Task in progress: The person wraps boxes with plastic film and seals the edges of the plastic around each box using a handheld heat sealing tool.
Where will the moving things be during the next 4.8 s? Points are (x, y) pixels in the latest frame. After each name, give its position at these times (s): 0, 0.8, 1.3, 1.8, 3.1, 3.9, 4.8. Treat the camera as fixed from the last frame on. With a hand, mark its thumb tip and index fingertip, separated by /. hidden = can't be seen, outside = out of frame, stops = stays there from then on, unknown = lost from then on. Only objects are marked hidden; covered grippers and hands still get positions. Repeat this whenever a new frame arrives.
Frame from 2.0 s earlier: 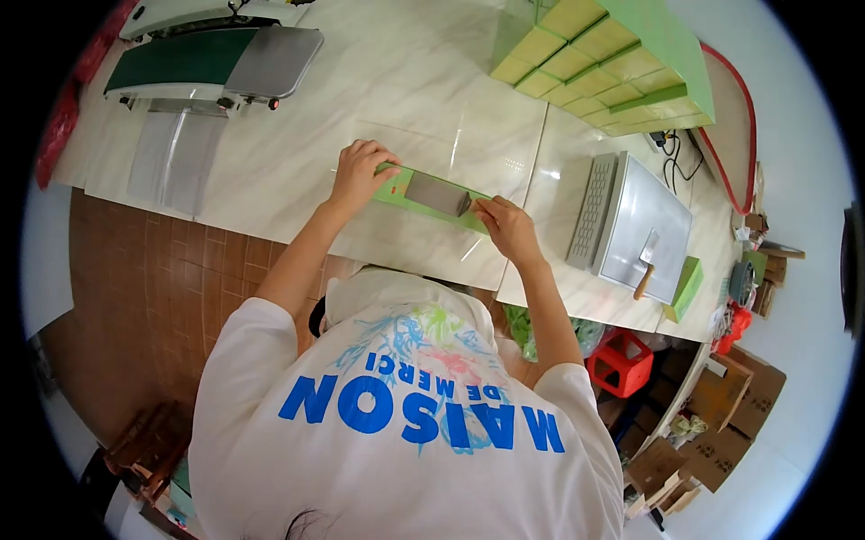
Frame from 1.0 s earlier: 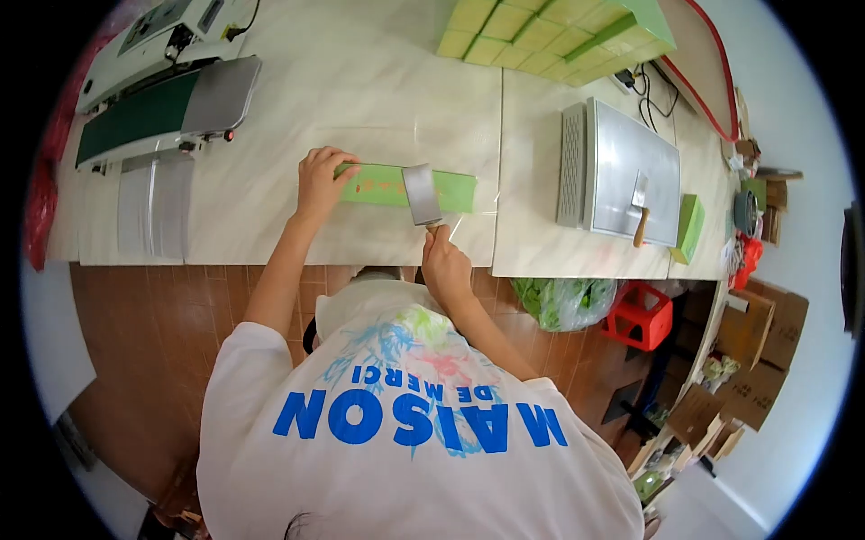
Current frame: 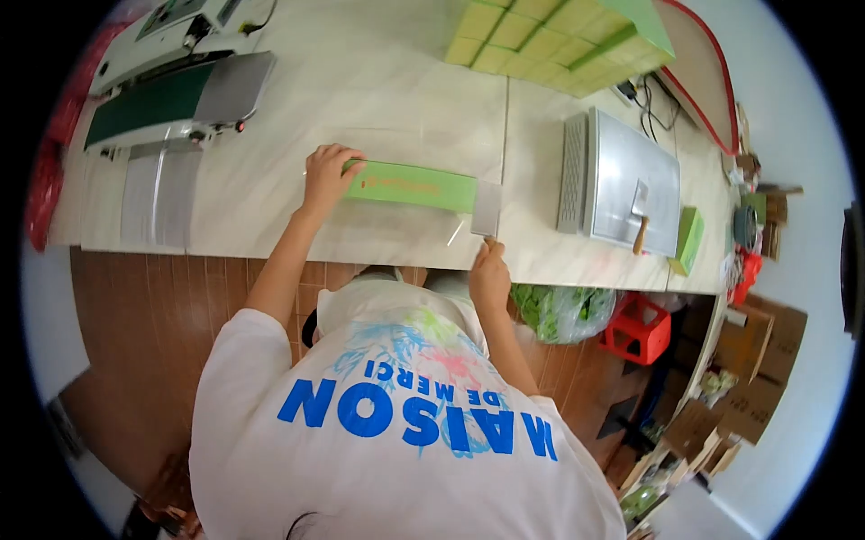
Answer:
green and yellow film-wrapped box: (409, 186) (402, 181) (399, 198) (400, 188) (404, 185) (402, 188) (408, 167)
wide metal blade with wooden handle: (485, 219) (358, 193) (363, 163) (409, 176) (368, 142) (618, 200) (618, 200)
left hand: (361, 164)/(359, 159) (317, 165)/(321, 176) (316, 163)/(321, 174) (316, 164)/(323, 175) (307, 174)/(320, 170) (278, 195)/(289, 191) (328, 160)/(356, 149)
right hand: (480, 246)/(489, 250) (390, 198)/(390, 194) (390, 174)/(393, 173) (434, 197)/(437, 196) (389, 169)/(396, 168) (559, 180)/(578, 169) (421, 211)/(448, 163)

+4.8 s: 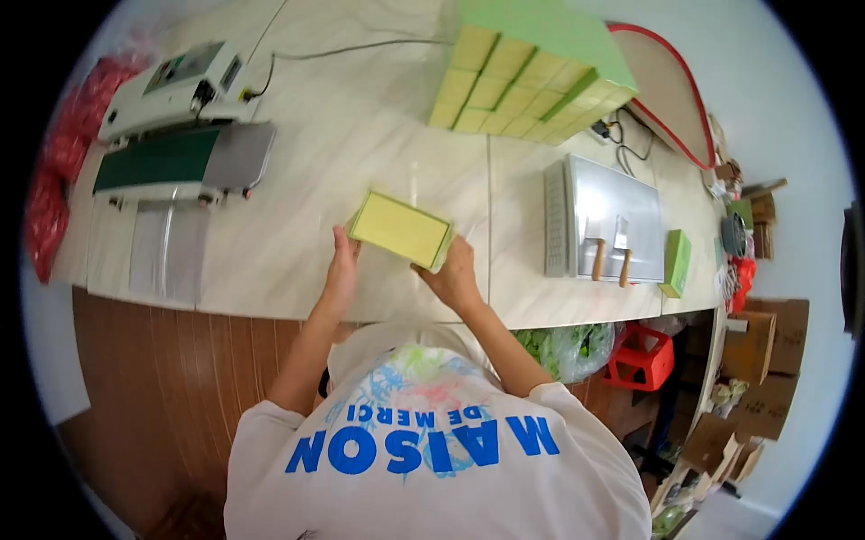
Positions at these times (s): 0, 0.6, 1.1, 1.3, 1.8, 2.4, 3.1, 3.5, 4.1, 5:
green and yellow film-wrapped box: (401, 231) (456, 230) (448, 221) (446, 224) (437, 226) (434, 228) (433, 233) (433, 230) (429, 230) (433, 222)
metal blade with wooden handle: (624, 247) (625, 249) (624, 237) (559, 234) (488, 260) (465, 250) (476, 256) (478, 266) (461, 241) (453, 240)
left hand: (331, 228)/(354, 216) (412, 201)/(405, 195) (467, 244)/(450, 248) (451, 236)/(439, 241) (431, 232)/(421, 232) (423, 255)/(419, 247) (429, 228)/(422, 224) (424, 223)/(421, 220) (420, 217)/(420, 209) (406, 216)/(407, 211)
right hand: (417, 270)/(437, 225) (623, 260)/(634, 257) (625, 259)/(626, 260) (589, 265)/(586, 259) (531, 281)/(536, 273) (507, 270)/(511, 264) (516, 284)/(520, 272) (522, 288)/(524, 275) (504, 261)/(507, 253) (499, 257)/(503, 248)

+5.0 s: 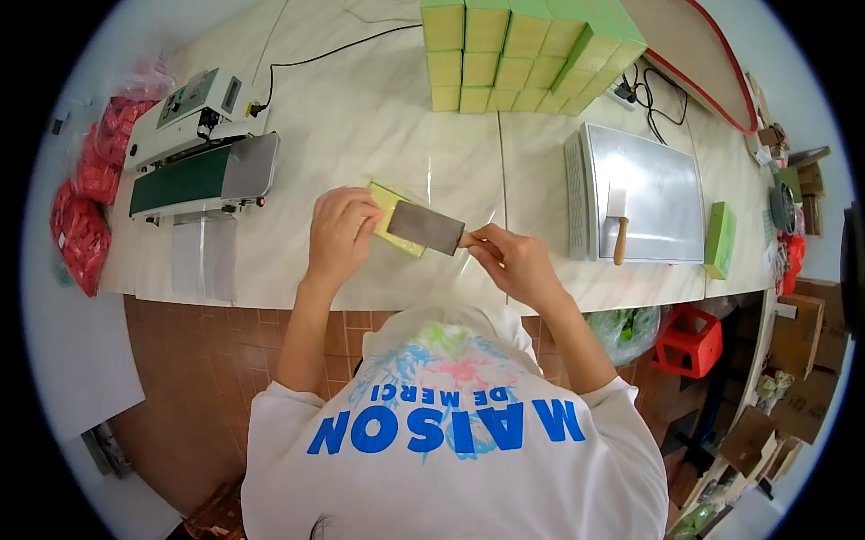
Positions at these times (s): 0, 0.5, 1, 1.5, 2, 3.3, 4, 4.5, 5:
green and yellow film-wrapped box: (399, 220) (398, 219) (420, 205) (507, 213) (444, 216) (407, 214) stops
wide metal blade with wooden handle: (619, 219) (619, 219) (619, 219) (619, 219) (619, 219) (619, 219) (619, 219) (619, 219) (569, 200)
metal blade with wooden handle: (438, 232) (634, 187) (651, 219) (647, 229) stops
left hand: (375, 216)/(373, 212) (371, 223)/(352, 180) (416, 219)/(401, 169) (503, 259)/(494, 228) (387, 197)/(405, 177) (304, 183)/(312, 166) (333, 165)/(341, 149) (392, 182)/(392, 191) (437, 231)/(424, 226)
right hand: (475, 250)/(480, 240) (650, 213)/(645, 219) (641, 232)/(653, 225) (486, 250)/(530, 217) (448, 252)/(480, 200) outside/(465, 506) (529, 498)/(482, 485) (619, 230)/(630, 233) (588, 241)/(591, 231)

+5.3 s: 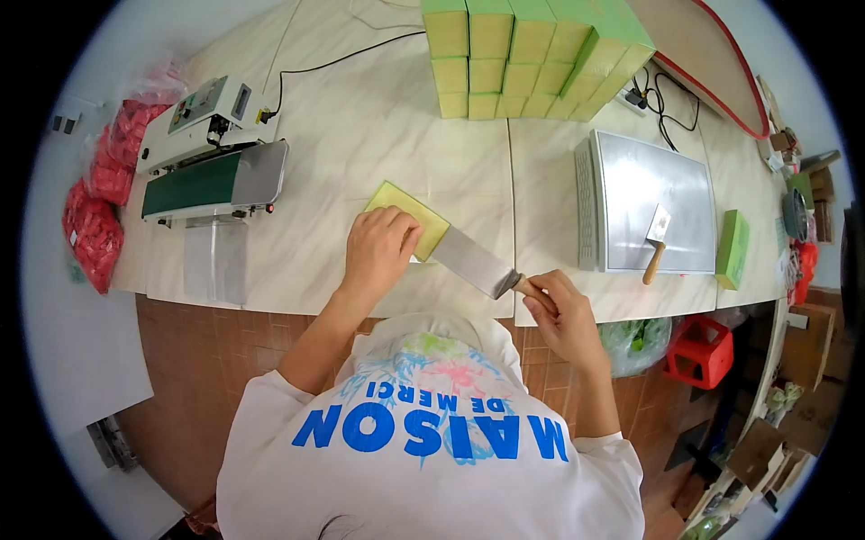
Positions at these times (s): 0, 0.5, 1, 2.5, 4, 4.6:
wide metal blade with wooden handle: (484, 267) (461, 262) (450, 242) (403, 242) (399, 239) (431, 258)
left hand: (420, 232)/(411, 231) (404, 223)/(401, 216) (404, 222)/(402, 219) (392, 228)/(391, 225) (378, 178)/(395, 177) (354, 181)/(397, 176)
right hand: (530, 299)/(533, 286) (500, 296)/(505, 282) (488, 272)/(494, 262) (443, 267)/(446, 257) (450, 265)/(453, 253) (477, 295)/(479, 283)

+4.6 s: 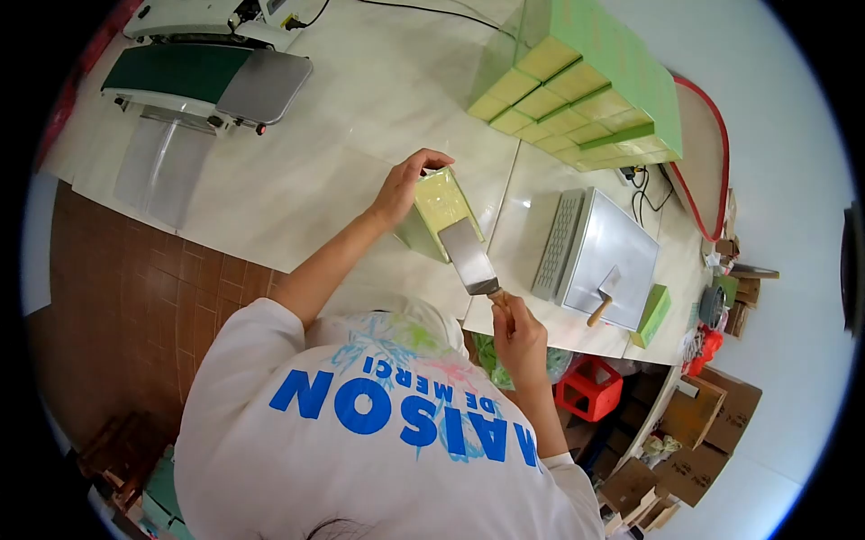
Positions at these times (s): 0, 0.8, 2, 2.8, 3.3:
green and yellow film-wrapped box: (441, 213) (430, 216) (439, 214) (437, 211) (423, 208)
wide metal blade with wooden handle: (474, 266) (447, 223) (449, 222) (601, 262) (607, 280)
left hand: (418, 154)/(450, 165) (404, 152)/(451, 173) (399, 153)/(445, 168) (398, 149)/(438, 161) (384, 177)/(401, 184)
right hand: (496, 309)/(502, 300) (481, 265)/(487, 264) (476, 267)/(486, 266) (602, 270)/(594, 280) (542, 242)/(561, 237)

